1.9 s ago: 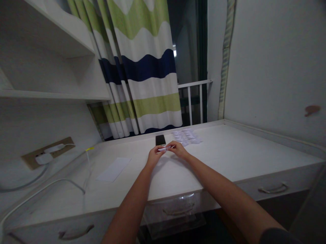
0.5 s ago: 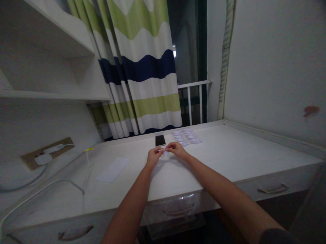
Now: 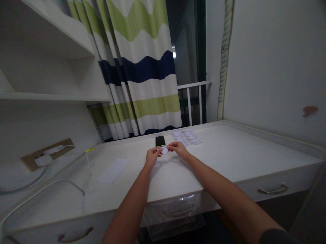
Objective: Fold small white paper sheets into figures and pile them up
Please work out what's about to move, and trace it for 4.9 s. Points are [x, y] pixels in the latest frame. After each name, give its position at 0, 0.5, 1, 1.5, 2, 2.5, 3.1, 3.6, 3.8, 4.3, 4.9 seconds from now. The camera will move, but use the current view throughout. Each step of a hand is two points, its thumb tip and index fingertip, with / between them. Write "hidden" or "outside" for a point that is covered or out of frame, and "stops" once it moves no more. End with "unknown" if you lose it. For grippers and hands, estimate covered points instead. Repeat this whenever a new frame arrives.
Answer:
left hand: [162, 148]/[163, 149] [162, 148]/[163, 149] [167, 153]/[166, 150] [167, 153]/[166, 151] [166, 151]/[167, 150] [168, 154]/[165, 150] [168, 153]/[165, 151] [164, 153]/[163, 149] [163, 153]/[163, 148] [162, 151]/[162, 149] [167, 155]/[163, 147]

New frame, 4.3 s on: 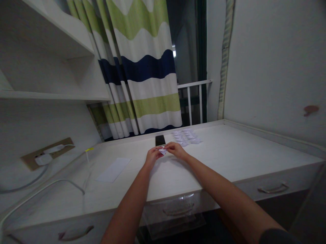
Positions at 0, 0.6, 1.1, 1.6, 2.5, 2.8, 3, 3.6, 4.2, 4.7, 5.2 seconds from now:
left hand: [162, 150]/[162, 148] [167, 154]/[163, 146] [170, 155]/[168, 156] [170, 156]/[169, 157] [167, 152]/[165, 153] [166, 151]/[164, 152] [165, 151]/[164, 152] [157, 146]/[156, 147] [153, 145]/[152, 146] [159, 149]/[157, 147] [161, 152]/[159, 149]

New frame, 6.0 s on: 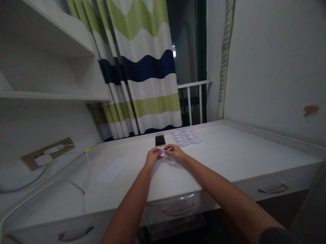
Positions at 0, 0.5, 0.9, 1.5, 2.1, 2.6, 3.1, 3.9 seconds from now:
left hand: [164, 151]/[161, 151] [163, 152]/[162, 151] [162, 151]/[163, 150] [164, 149]/[163, 148] [166, 152]/[164, 149] [166, 152]/[165, 148] [168, 154]/[167, 156] [164, 149]/[165, 156]

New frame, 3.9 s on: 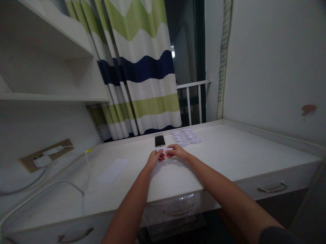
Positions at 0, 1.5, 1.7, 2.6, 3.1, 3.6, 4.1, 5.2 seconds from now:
left hand: [164, 149]/[164, 156] [159, 145]/[162, 153] [158, 145]/[162, 152] [157, 145]/[161, 145] [161, 146]/[165, 149] [166, 152]/[164, 151] stops
right hand: [164, 152]/[166, 152] [166, 146]/[168, 148] [166, 145]/[168, 148] [167, 144]/[168, 146] [169, 143]/[168, 144] [166, 147]/[165, 145] [165, 152]/[165, 148] [166, 152]/[164, 148]

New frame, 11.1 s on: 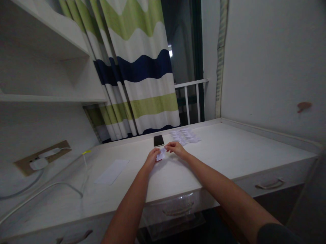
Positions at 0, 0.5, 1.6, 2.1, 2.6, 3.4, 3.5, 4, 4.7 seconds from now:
white origami paper boat: [161, 154] [162, 150] [187, 126] [196, 124] [195, 126] stops
left hand: [161, 152]/[160, 151] [158, 146]/[159, 149] [172, 158]/[171, 162] [173, 155]/[171, 162] [174, 142]/[173, 145] [174, 138]/[173, 141] stops
right hand: [165, 148]/[165, 149] [166, 145]/[167, 146] [191, 122]/[193, 123] [201, 122]/[201, 122] [200, 125]/[200, 125] [199, 125]/[200, 127] [199, 125]/[200, 126] [199, 126]/[199, 127] [202, 124]/[202, 125]

